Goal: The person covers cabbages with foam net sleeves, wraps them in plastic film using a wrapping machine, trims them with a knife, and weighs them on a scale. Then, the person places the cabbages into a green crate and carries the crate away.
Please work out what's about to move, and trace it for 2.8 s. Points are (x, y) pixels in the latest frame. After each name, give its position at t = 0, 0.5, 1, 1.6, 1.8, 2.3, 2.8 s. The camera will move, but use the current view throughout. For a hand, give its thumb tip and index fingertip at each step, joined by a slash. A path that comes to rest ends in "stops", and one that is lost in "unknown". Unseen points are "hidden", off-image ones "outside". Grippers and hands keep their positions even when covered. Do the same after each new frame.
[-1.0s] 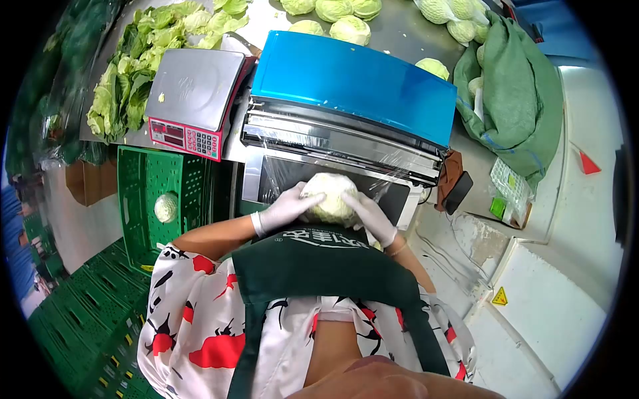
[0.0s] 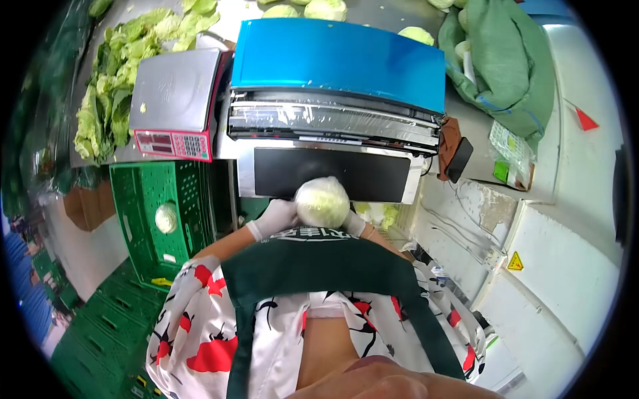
film-wrapped cabbage: (323, 202) (305, 211) (145, 200) (158, 190) stops
pale green cabbage: (415, 39) (415, 39) (415, 39) outside (266, 2) (156, 85) (154, 83)
left hand: (304, 215)/(300, 210) (305, 183)/(340, 173) (131, 205)/(138, 191) (228, 35)/(192, 10) (285, 23)/outside (163, 95)/(130, 97) (104, 155)/(86, 167)
right hand: (308, 209)/(298, 201) (336, 172)/(334, 171) (420, 30)/(427, 40) outside outside outside (259, 3)/outside

